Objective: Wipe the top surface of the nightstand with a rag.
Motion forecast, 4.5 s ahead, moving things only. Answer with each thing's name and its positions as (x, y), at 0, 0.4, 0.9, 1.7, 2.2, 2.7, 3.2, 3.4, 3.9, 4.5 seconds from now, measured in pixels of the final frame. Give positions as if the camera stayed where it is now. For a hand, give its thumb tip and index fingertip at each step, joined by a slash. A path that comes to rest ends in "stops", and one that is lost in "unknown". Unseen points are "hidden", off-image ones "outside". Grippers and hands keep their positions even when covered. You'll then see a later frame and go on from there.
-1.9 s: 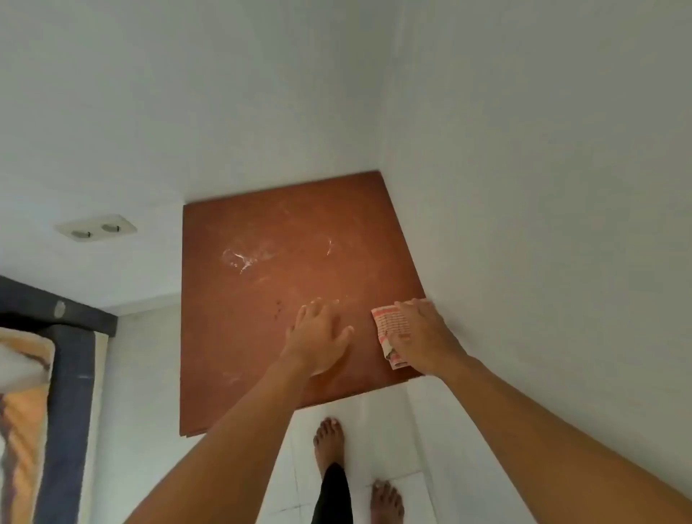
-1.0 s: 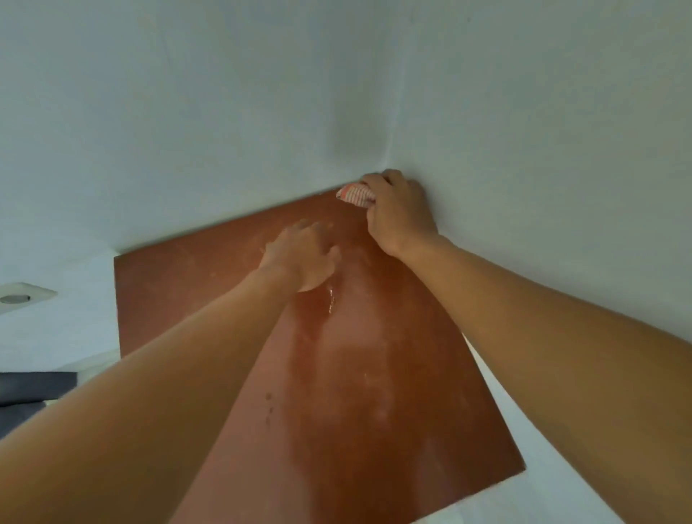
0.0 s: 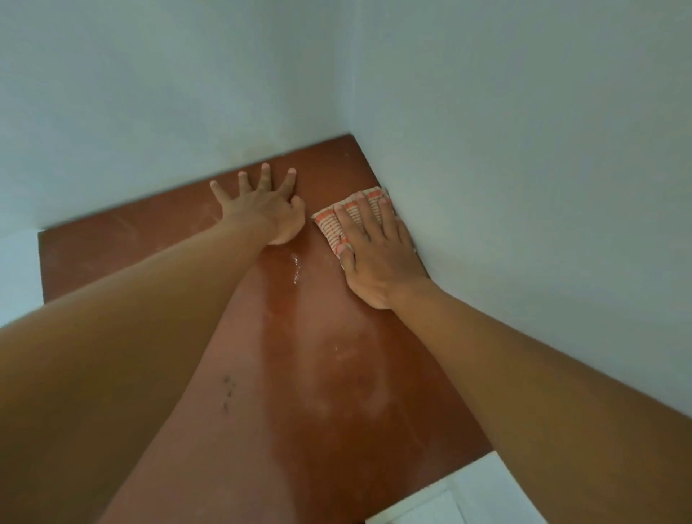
orange and white checked rag: (348, 219) (408, 336) (469, 472) (289, 176) (275, 178) (286, 201) (325, 300) (356, 370) outside (275, 327)
left hand: (296, 194)/(290, 167) (364, 294)/(354, 257) (368, 414)/(352, 360) (253, 217)/(247, 189) (247, 207)/(246, 179) (247, 203)/(245, 181) (285, 283)/(277, 249) (306, 341)/(294, 299) (319, 472)/(305, 406) (195, 348)/(189, 300)
right hand: (344, 245)/(343, 203) (401, 370)/(400, 317) outside/(471, 479) (313, 190)/(299, 148) (267, 189)/(278, 156) (277, 217)/(283, 178) (312, 325)/(330, 271) (346, 401)/(360, 340) outside (306, 357)/(286, 300)

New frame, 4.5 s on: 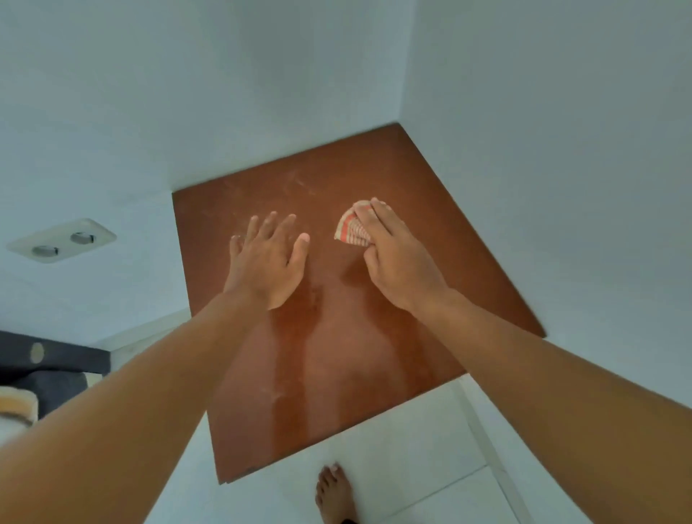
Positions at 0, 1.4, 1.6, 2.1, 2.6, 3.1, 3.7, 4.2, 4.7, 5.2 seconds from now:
orange and white checked rag: (355, 226) (310, 191) (327, 219) (375, 321) (442, 438) (322, 258) (235, 187) (245, 187) (274, 244) (336, 370)
left hand: (302, 235)/(291, 214) (274, 178)/(266, 167) (292, 209)/(284, 196) (331, 300)/(316, 277) (303, 391)/(300, 370) (233, 307)/(238, 279) (203, 231)/(197, 216) (209, 233)/(196, 214) (232, 260)/(211, 244) (253, 367)/(229, 338)
right hand: (377, 246)/(362, 207) (303, 206)/(307, 178) (316, 236)/(323, 206) (373, 355)/(373, 314) (473, 510)/(444, 449) (341, 271)/(328, 233) (232, 187)/(239, 169) (243, 196)/(246, 168) (270, 258)/(276, 225) (355, 399)/(338, 359)

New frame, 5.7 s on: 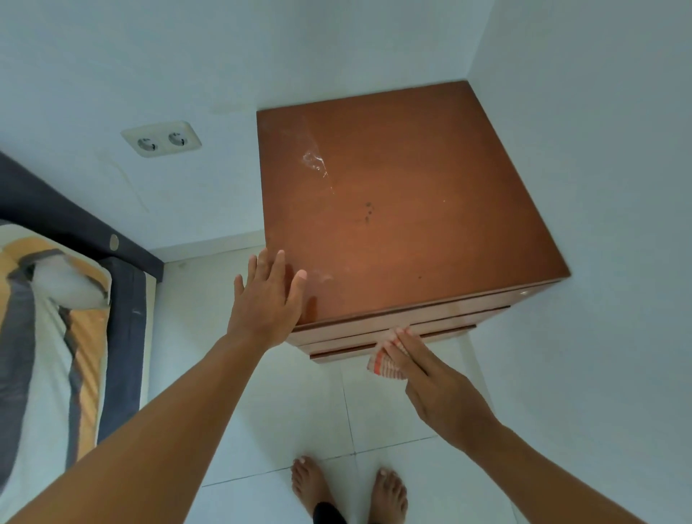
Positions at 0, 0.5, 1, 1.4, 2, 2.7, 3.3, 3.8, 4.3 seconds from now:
orange and white checked rag: (387, 359) (306, 130) (287, 112) (290, 113) (314, 201) (375, 356) (308, 182) (259, 106) (279, 111)
left hand: (299, 272)/(280, 250) (275, 165)/(266, 152) (264, 135)/(261, 122) (267, 133)/(262, 121) (278, 198)/(265, 185) (274, 277)/(258, 255) (266, 222)/(257, 204) (245, 124)/(242, 116) (293, 113)/(275, 100)
right hand: (412, 383)/(390, 346) (320, 142)/(317, 110) (286, 127)/(291, 112) (286, 123)/(291, 103) (311, 218)/(313, 190) (395, 386)/(379, 348) (328, 196)/(316, 165) (266, 113)/(266, 96) (332, 120)/(335, 108)

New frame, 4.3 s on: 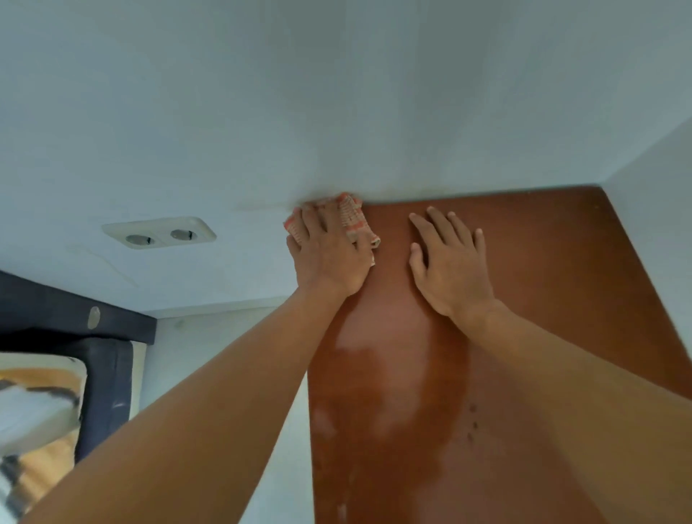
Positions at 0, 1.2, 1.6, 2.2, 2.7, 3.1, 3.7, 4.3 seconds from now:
orange and white checked rag: (337, 223) (358, 412) (369, 513) outside outside (495, 327) (428, 227) (453, 338)
left hand: (359, 232)/(332, 203) (386, 425)/(346, 375) outside/(356, 470) outside outside (499, 360)/(467, 304) (450, 238)/(431, 203) (481, 355)/(452, 307)
right hand: (416, 248)/(416, 221) (441, 472)/(431, 404) (441, 470)/(430, 403) outside outside/(544, 511) (551, 377)/(537, 325) (541, 345)/(523, 304) (544, 359)/(531, 313)

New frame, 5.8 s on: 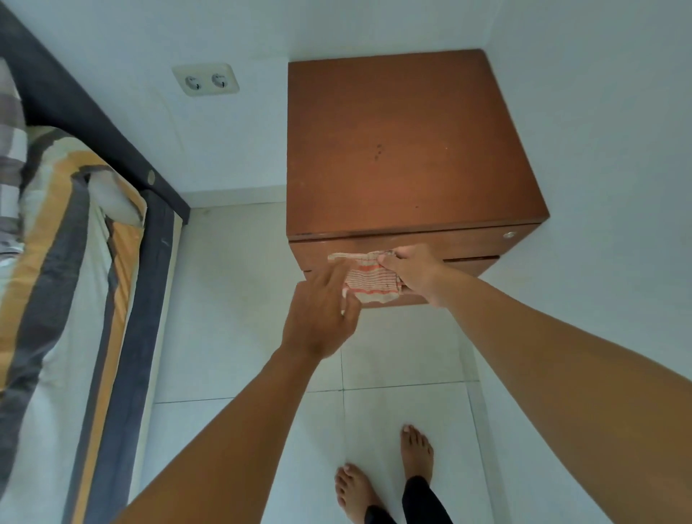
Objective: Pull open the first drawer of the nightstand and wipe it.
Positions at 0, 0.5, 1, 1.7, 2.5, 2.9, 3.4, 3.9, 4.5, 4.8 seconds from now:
orange and white checked rag: (368, 277) (366, 281) (415, 293) (415, 299) (415, 298) (324, 270) (315, 268) (337, 261) (423, 255) (468, 250)
wooden top drawer with keyhole: (416, 244) (416, 244) (416, 244) (416, 244) (423, 264) (420, 262) (413, 265) stops
left hand: (353, 291)/(352, 262) (356, 266)/(353, 264) (320, 278)/(316, 264) (330, 260)/(312, 221) (311, 247)/(311, 218) (282, 280)/(290, 240) (283, 278)/(294, 253) (301, 283)/(292, 253) (366, 277)/(358, 239) (366, 278)/(359, 239)
right hand: (376, 258)/(374, 269) (360, 288)/(375, 269) (404, 256)/(412, 273) (380, 263)/(399, 221) (382, 262)/(397, 219) (326, 249)/(328, 241) (318, 271)/(322, 247) (358, 278)/(347, 246) (441, 265)/(432, 238) (488, 265)/(477, 235)

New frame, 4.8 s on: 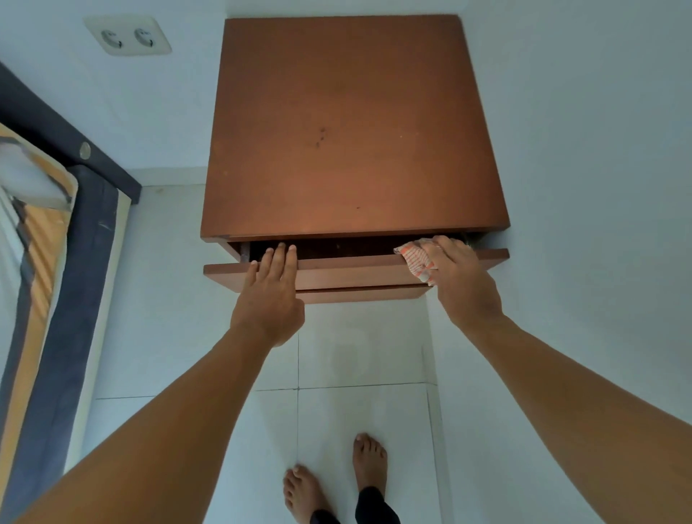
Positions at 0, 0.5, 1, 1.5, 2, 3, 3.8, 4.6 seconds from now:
orange and white checked rag: (418, 259) (459, 255) (411, 243) (299, 270) (409, 242) (356, 260) (340, 286) (453, 267)
left hand: (295, 290)/(289, 244) (298, 288)/(294, 242) (233, 308)/(227, 262) (243, 300)/(244, 263) (237, 292)/(225, 257) (253, 294)/(246, 260) (254, 298)/(247, 260) (259, 297)/(249, 262)
right hand: (440, 277)/(430, 243) (482, 275)/(474, 243) (430, 257)/(427, 228) (309, 288)/(304, 254) (409, 253)/(414, 239) (353, 273)/(360, 246) (349, 298)/(334, 283) (435, 277)/(460, 258)

